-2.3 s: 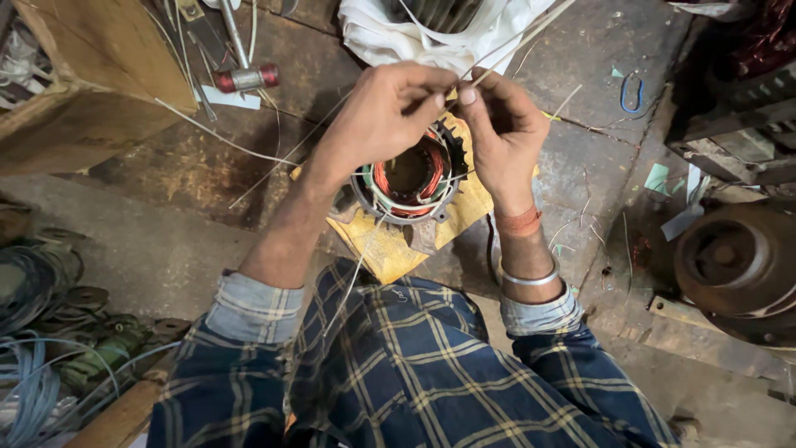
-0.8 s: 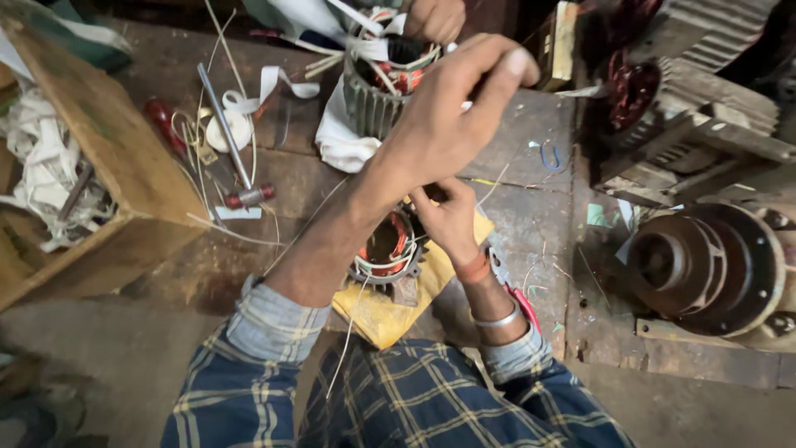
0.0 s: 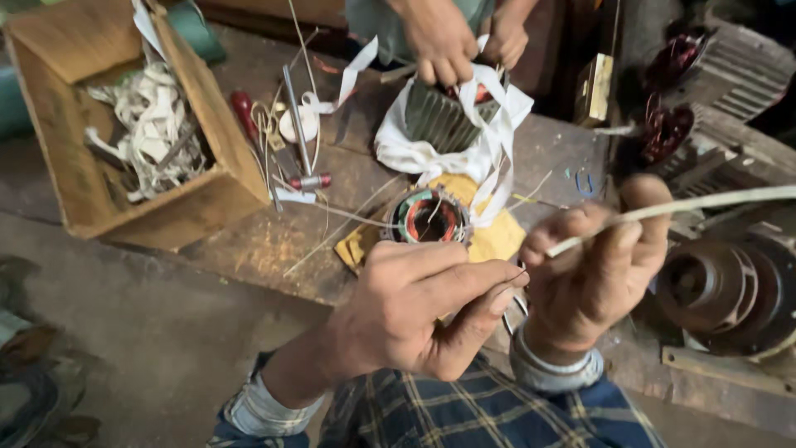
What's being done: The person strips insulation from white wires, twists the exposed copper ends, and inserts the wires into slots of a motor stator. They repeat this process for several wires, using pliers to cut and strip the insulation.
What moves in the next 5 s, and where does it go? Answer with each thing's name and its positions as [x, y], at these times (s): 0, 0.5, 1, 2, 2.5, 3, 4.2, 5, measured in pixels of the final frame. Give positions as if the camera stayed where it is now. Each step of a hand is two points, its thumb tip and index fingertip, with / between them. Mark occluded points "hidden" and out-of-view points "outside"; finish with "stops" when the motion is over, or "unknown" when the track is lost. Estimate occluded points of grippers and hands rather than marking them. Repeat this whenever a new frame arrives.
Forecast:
white insulation sleeve: [672, 207] [646, 208] [658, 235] [734, 201] [699, 144] [616, 131] [592, 147] [601, 152]
left hand: [493, 295]/[507, 274] [473, 312]/[483, 294] [483, 304]/[484, 287] [485, 225]/[492, 213] [498, 208]/[499, 198] [497, 187]/[494, 170] [489, 192]/[490, 179] [489, 187]/[491, 176]
right hand: [633, 233]/[628, 194] [598, 245]/[585, 209] [574, 269]/[561, 240] [613, 216]/[619, 192] [608, 164]/[600, 156] [532, 174]/[535, 165] [548, 170]/[541, 162] [526, 162]/[540, 181]

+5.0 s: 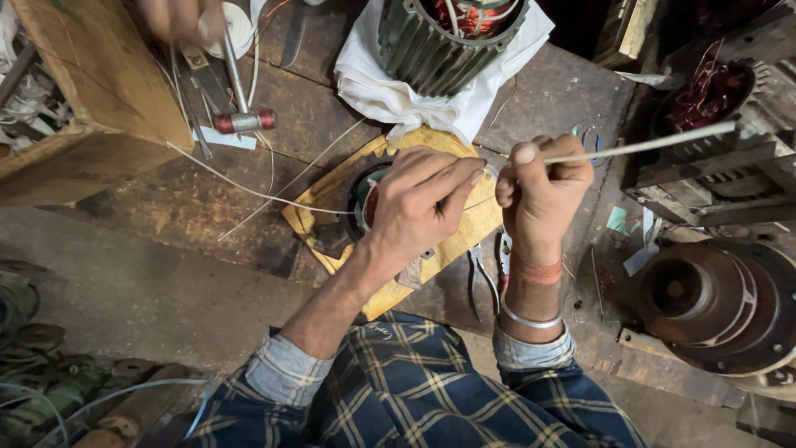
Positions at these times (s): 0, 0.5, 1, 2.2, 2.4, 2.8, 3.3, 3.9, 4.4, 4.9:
left hand: [472, 175]/[477, 163] [474, 165]/[479, 148] [334, 181]/[341, 171] [160, 199]/[169, 187] [96, 256]/[110, 249] outside outside outside unknown
right hand: [526, 145]/[540, 169] [741, 198]/[711, 202] [725, 350]/[698, 340] [232, 182]/[254, 182] [185, 192]/[212, 192] outside outside outside unknown

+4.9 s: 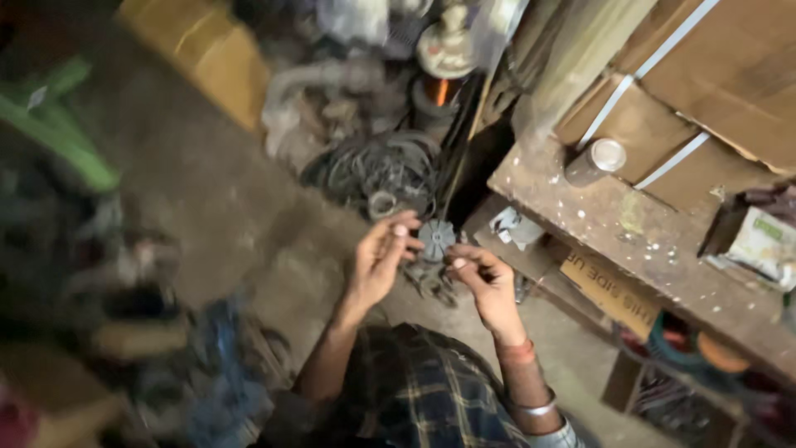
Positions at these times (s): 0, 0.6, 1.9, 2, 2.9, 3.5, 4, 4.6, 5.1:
long white insulation sleeve: hidden hidden [422, 179] [434, 221] outside outside outside hidden hidden
left hand: [406, 231]/[413, 213] outside [406, 58]/[395, 35] [411, 85]/[405, 67] outside outside outside unknown
right hand: [459, 261]/[454, 249] [399, 102]/[390, 98] [451, 255]/[438, 247] [473, 325]/[463, 320] outside outside outside unknown

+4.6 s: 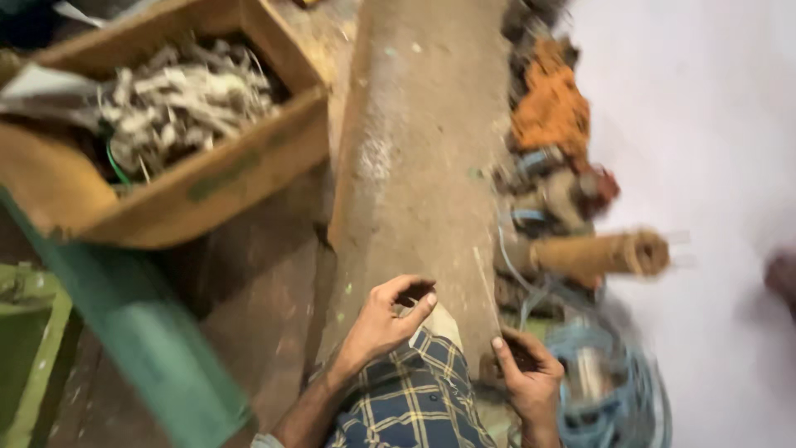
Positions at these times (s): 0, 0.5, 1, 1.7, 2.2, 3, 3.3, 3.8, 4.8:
long white insulation sleeve: [489, 299] outside outside outside outside outside outside outside outside
left hand: [430, 299]/[431, 285] [403, 17]/[403, 21] outside outside outside outside outside outside outside
right hand: [497, 341]/[501, 329] [501, 42]/[496, 39] outside outside outside outside outside outside unknown

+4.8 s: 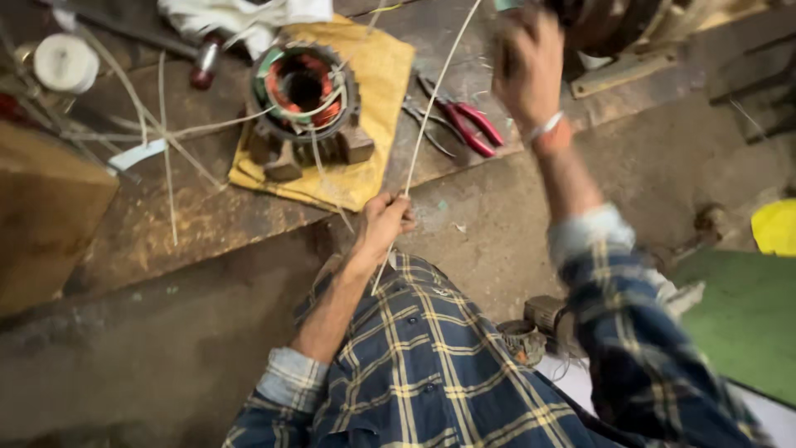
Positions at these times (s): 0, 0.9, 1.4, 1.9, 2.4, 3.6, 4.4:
long white insulation sleeve: [425, 124] [434, 109] [440, 99] stops
short white insulation sleeve piece: hidden hidden hidden [317, 286] [305, 274] [370, 309] [244, 331]
small grey cutting pliers: [429, 126] [431, 210] [424, 198] [412, 149] [418, 156] stops
left hand: [412, 189]/[418, 195] [412, 182]/[409, 185] [407, 178]/[403, 177] [249, 259]/[271, 241] [306, 282]/[312, 265] [374, 315]/[370, 284] [350, 296]/[353, 269]

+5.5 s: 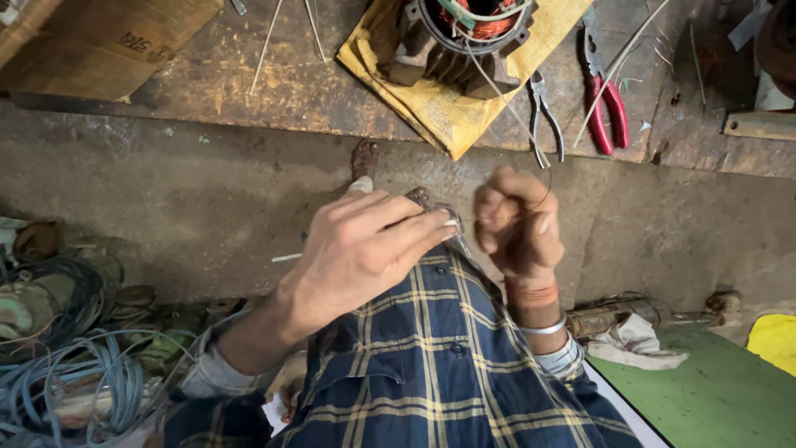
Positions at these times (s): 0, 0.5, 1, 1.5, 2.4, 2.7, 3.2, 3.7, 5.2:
motor stator with copper windings: [470, 34] [470, 34] [470, 34] [470, 34] [470, 34] [470, 34] [470, 34] [470, 34] outside
short white insulation sleeve piece: [296, 256] [310, 228] [451, 240] [470, 241] [497, 243] [496, 238] [485, 196] [474, 125] [469, 126]
left hand: [445, 241]/[444, 221] [443, 212]/[446, 192] [451, 194]/[457, 178] [522, 207]/[517, 189] [483, 194]/[482, 178] [486, 189]/[474, 152] [444, 119]/[444, 120] [463, 151]/[472, 150] outside
right hand: [534, 218]/[506, 198] [518, 176]/[494, 182] [443, 215]/[433, 189] [423, 261]/[424, 249] [505, 323]/[505, 322] [504, 324]/[507, 328] [500, 327]/[504, 333] [506, 329]/[507, 332] [587, 125]/[498, 105]

